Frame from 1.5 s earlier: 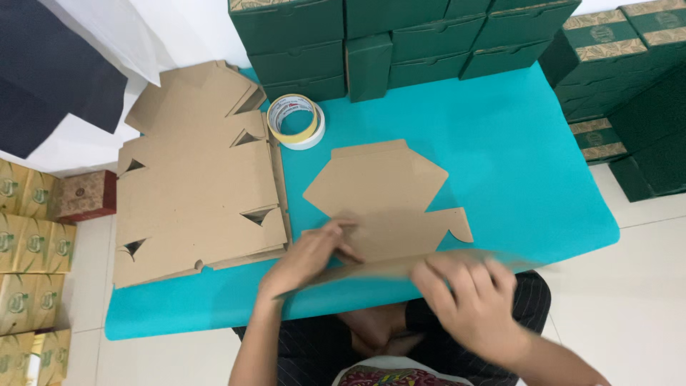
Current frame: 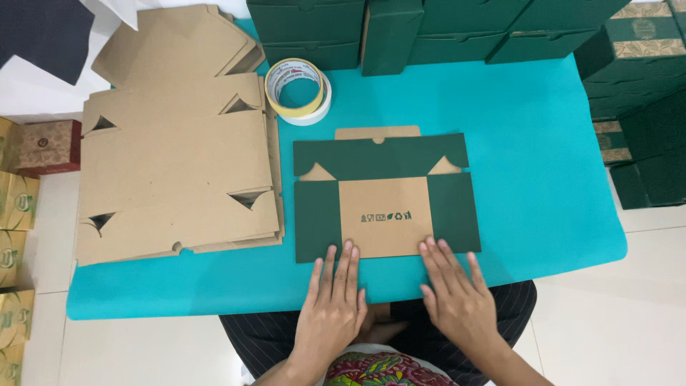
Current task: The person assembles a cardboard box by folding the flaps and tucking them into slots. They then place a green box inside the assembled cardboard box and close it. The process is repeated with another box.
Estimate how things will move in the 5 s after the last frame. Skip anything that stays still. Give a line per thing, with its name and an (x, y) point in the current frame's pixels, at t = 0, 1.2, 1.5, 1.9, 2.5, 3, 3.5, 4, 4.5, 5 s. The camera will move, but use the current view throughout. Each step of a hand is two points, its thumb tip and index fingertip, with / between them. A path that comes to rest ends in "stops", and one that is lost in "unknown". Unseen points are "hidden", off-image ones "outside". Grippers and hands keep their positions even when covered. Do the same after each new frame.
green and brown die-cut cardboard box blank: (386, 198) (386, 198) (387, 197) (408, 205) (409, 226) (373, 183) (373, 191) (379, 185) (373, 162) (375, 164)
left hand: (365, 289)/(357, 249) (374, 278)/(358, 248) (373, 277)/(357, 249) (385, 284)/(374, 253) (362, 302)/(385, 284) (376, 264)/(383, 236) (345, 318)/(376, 248) (353, 250)/(357, 252) (343, 218)/(344, 182) (371, 258)/(375, 221)
right hand: (423, 283)/(422, 245) (381, 186)/(372, 120) (380, 179)/(370, 116) (432, 156)/(438, 132) (447, 286)/(441, 272) (413, 311)/(396, 294) (449, 364)/(454, 350) (435, 250)/(434, 238) (426, 217)/(452, 189) (378, 266)/(377, 235)

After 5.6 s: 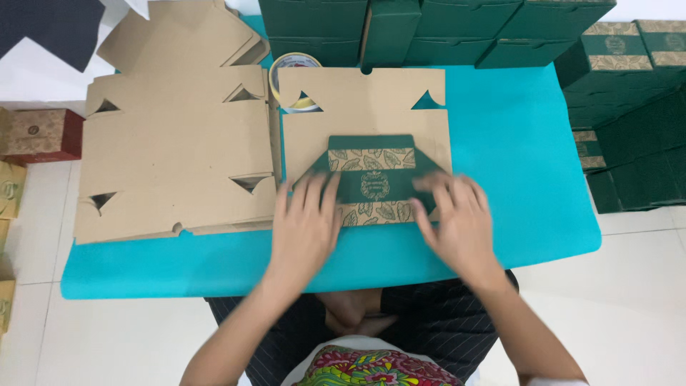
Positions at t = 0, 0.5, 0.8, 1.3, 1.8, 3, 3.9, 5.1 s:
green and brown die-cut cardboard box blank: (367, 155) (369, 159) (375, 186) (368, 170) (367, 171) (367, 172) (444, 198) (426, 185)
left hand: (338, 210)/(337, 176) (368, 173)/(356, 151) (376, 327)/(385, 303) (371, 297)/(366, 288) (364, 296)/(369, 288) (399, 309)/(406, 275) (351, 266)/(356, 253) (345, 265)/(350, 234)
right hand: (409, 201)/(417, 185) (390, 195)/(390, 134) (447, 318)/(418, 293) (406, 295)/(395, 289) (395, 277)/(400, 259) (412, 293)/(451, 240) (368, 259)/(364, 256) (365, 234)/(378, 198)

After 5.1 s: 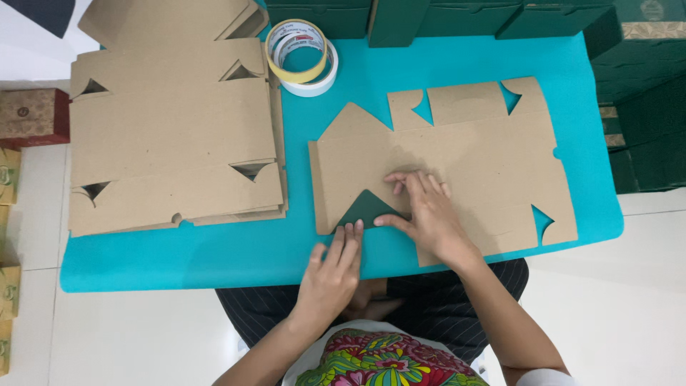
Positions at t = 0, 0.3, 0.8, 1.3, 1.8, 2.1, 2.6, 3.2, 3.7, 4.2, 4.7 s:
left hand: (354, 253)/(359, 222) (360, 271)/(359, 226) (406, 257)/(397, 217) (396, 262)/(393, 225) (404, 263)/(409, 225) (415, 258)/(404, 220) (421, 261)/(411, 211) (420, 260)/(425, 220) (446, 264)/(445, 224) (467, 264)/(456, 218) (471, 263)/(457, 219)
right hand: (374, 221)/(388, 183) (368, 225)/(379, 184) (400, 220)/(407, 187) (419, 266)/(418, 235) (416, 213)/(434, 200) (414, 217)/(443, 165) (412, 220)/(431, 174) (473, 270)/(469, 231) (493, 218)/(498, 213) (484, 201)/(501, 195) (487, 242)/(477, 219)

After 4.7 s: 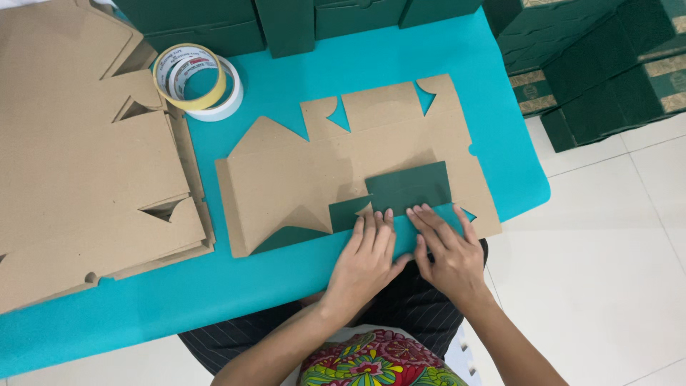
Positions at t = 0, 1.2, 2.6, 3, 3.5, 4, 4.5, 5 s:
green and brown die-cut cardboard box blank: (354, 169) (352, 170) (350, 170) (353, 176) (441, 221) (387, 196) (373, 190) (377, 187)
left hand: (410, 256)/(388, 216) (443, 241)/(447, 198) (463, 245)/(465, 196) (460, 227)/(474, 199) (411, 306)/(443, 345) (300, 284)/(314, 260) (283, 260)/(275, 264) (278, 244)/(261, 246)
right hand: (418, 234)/(405, 213) (499, 220)/(482, 205) (480, 208)/(501, 158) (483, 253)/(521, 208) (520, 263)/(538, 248) (359, 280)/(345, 270) (300, 271)/(297, 236) (297, 237)/(301, 234)

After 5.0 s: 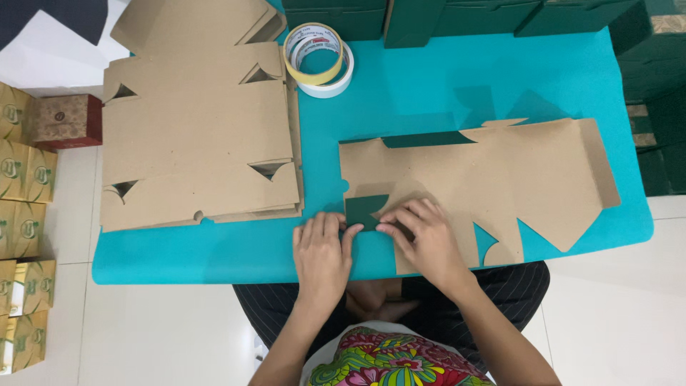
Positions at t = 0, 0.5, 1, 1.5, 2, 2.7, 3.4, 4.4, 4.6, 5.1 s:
green and brown die-cut cardboard box blank: (472, 191) (469, 186) (472, 188) (471, 191) (474, 184) (473, 181) (472, 179) (461, 177) stops
left hand: (361, 226)/(344, 225) (361, 232)/(363, 221) (387, 257)/(379, 224) (397, 274)/(404, 223) (417, 245)/(394, 231) (413, 236)/(425, 224) (436, 261)/(442, 223) (468, 260)/(489, 220) (470, 255)/(482, 216) (471, 251)/(484, 216)
right hand: (380, 224)/(383, 222) (385, 227)/(368, 226) (390, 261)/(384, 232) (450, 270)/(448, 227) (465, 235)/(467, 214) (461, 235)/(433, 227) (480, 242)/(461, 222) (493, 201)/(515, 207) (490, 203)/(512, 192) (500, 211)/(532, 170)

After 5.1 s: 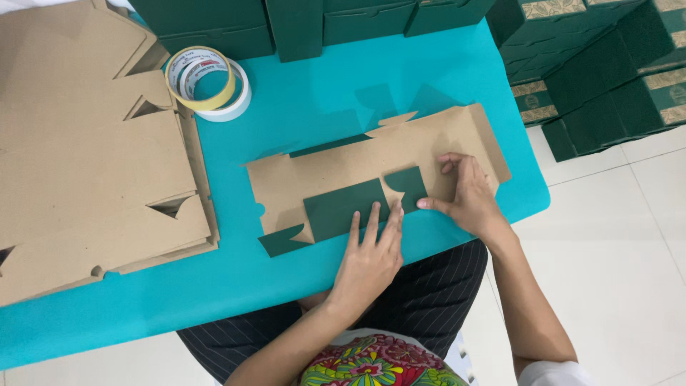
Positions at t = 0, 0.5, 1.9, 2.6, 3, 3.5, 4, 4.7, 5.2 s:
green and brown die-cut cardboard box blank: (375, 177) (374, 176) (340, 193) (338, 191) (338, 191) (340, 192) (339, 190) (339, 197) (338, 202)
left hand: (396, 249)/(401, 213) (368, 244)/(376, 215) (411, 233)/(416, 226) (417, 212)/(418, 207) (420, 246)/(420, 216) (415, 256)/(418, 218) (417, 254)/(422, 213) (228, 279)/(213, 260) (276, 285)/(282, 276)
right hand: (421, 204)/(442, 160) (447, 255)/(446, 192) (452, 222)/(438, 216) (441, 197)/(454, 182) (439, 202)/(444, 200) (451, 225)/(439, 205) (469, 207)/(464, 204) (368, 262)/(370, 242) (343, 252)/(323, 245)

